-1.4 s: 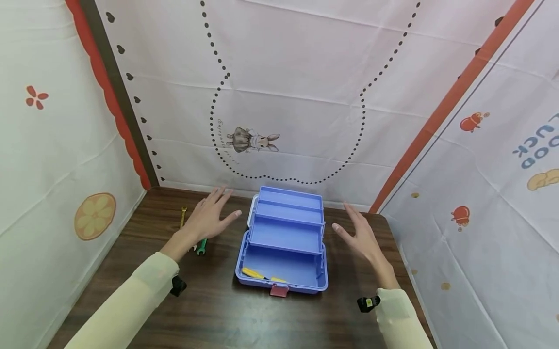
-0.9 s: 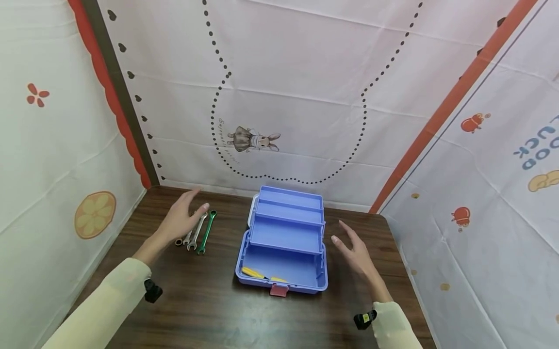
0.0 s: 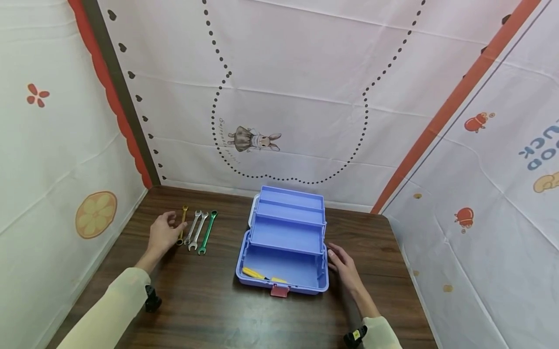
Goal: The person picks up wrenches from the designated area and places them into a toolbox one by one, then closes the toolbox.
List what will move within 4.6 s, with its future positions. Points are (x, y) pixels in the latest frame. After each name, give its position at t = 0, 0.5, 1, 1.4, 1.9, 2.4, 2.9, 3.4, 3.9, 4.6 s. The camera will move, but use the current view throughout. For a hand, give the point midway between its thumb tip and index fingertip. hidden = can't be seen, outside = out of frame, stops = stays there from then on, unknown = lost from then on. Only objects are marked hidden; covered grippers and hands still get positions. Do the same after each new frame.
gold combination wrench: (183, 225) (182, 224) (183, 223) (184, 222) (183, 222) (180, 219) (191, 212) (208, 210) (224, 216) (246, 219)
left hand: (174, 219) (175, 222) (177, 223) (177, 225) (176, 225) (175, 220) (185, 215) (201, 214) (218, 220) (240, 223)

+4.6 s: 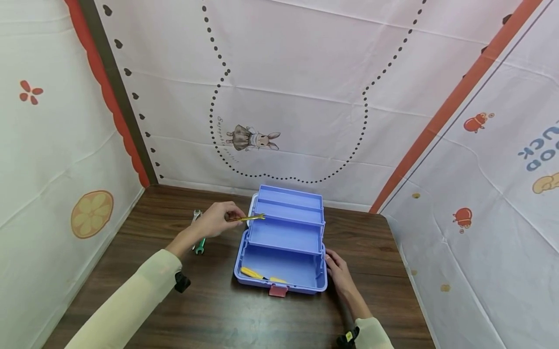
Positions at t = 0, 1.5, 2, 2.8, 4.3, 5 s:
gold combination wrench: (245, 219) (274, 230) (281, 234) (283, 238) stops
left hand: (238, 222) (270, 233) (279, 238) (282, 242) (272, 230) (245, 219)

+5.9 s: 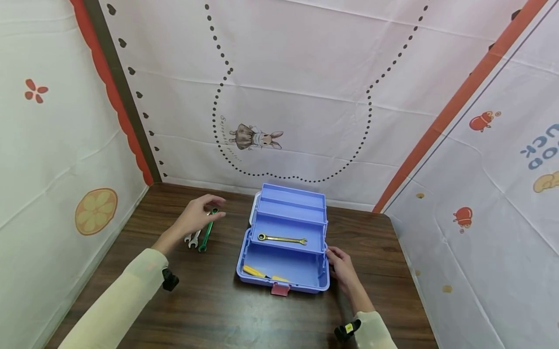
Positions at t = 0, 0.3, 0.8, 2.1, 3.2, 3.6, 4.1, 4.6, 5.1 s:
left hand: (220, 208) (212, 204) (202, 202) (188, 217) (188, 222) (186, 222) stops

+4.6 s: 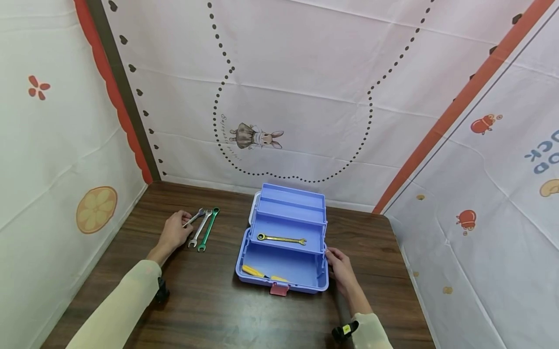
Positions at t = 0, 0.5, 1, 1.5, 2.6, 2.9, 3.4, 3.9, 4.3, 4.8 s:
small silver wrench: (190, 221) (189, 220) (190, 219) (200, 213) (223, 209) (237, 212) (259, 218) (275, 225) (281, 231) (283, 238)
left hand: (185, 223) (184, 222) (184, 220) (195, 213) (222, 212) (234, 215) (256, 220) (272, 227) (281, 234) (282, 240)

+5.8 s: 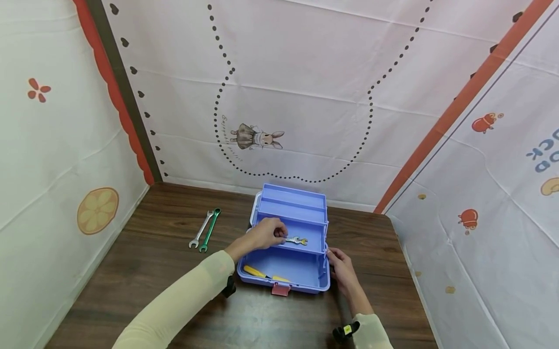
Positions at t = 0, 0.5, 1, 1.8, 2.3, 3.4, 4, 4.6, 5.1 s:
large silver wrench: (201, 229) (201, 229) (201, 229) (201, 229) (201, 229) (201, 225) (198, 226) (198, 223) (208, 218)
left hand: (282, 240) (276, 232) (249, 220) (201, 208) (197, 218) (195, 223) (196, 227) (193, 222) (207, 217)

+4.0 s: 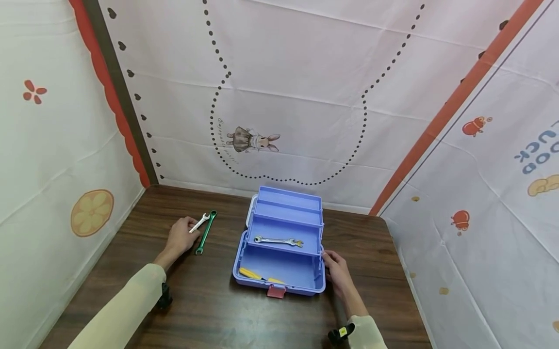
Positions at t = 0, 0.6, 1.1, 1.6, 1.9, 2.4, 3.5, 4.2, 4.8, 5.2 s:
large silver wrench: (194, 229) (193, 226) (204, 221) (222, 219) (234, 221) (259, 226) (277, 239) (279, 244) stops
left hand: (192, 229) (189, 224) (203, 219) (222, 219) (234, 222) (261, 229) (284, 242) (260, 232) (225, 215) (210, 217)

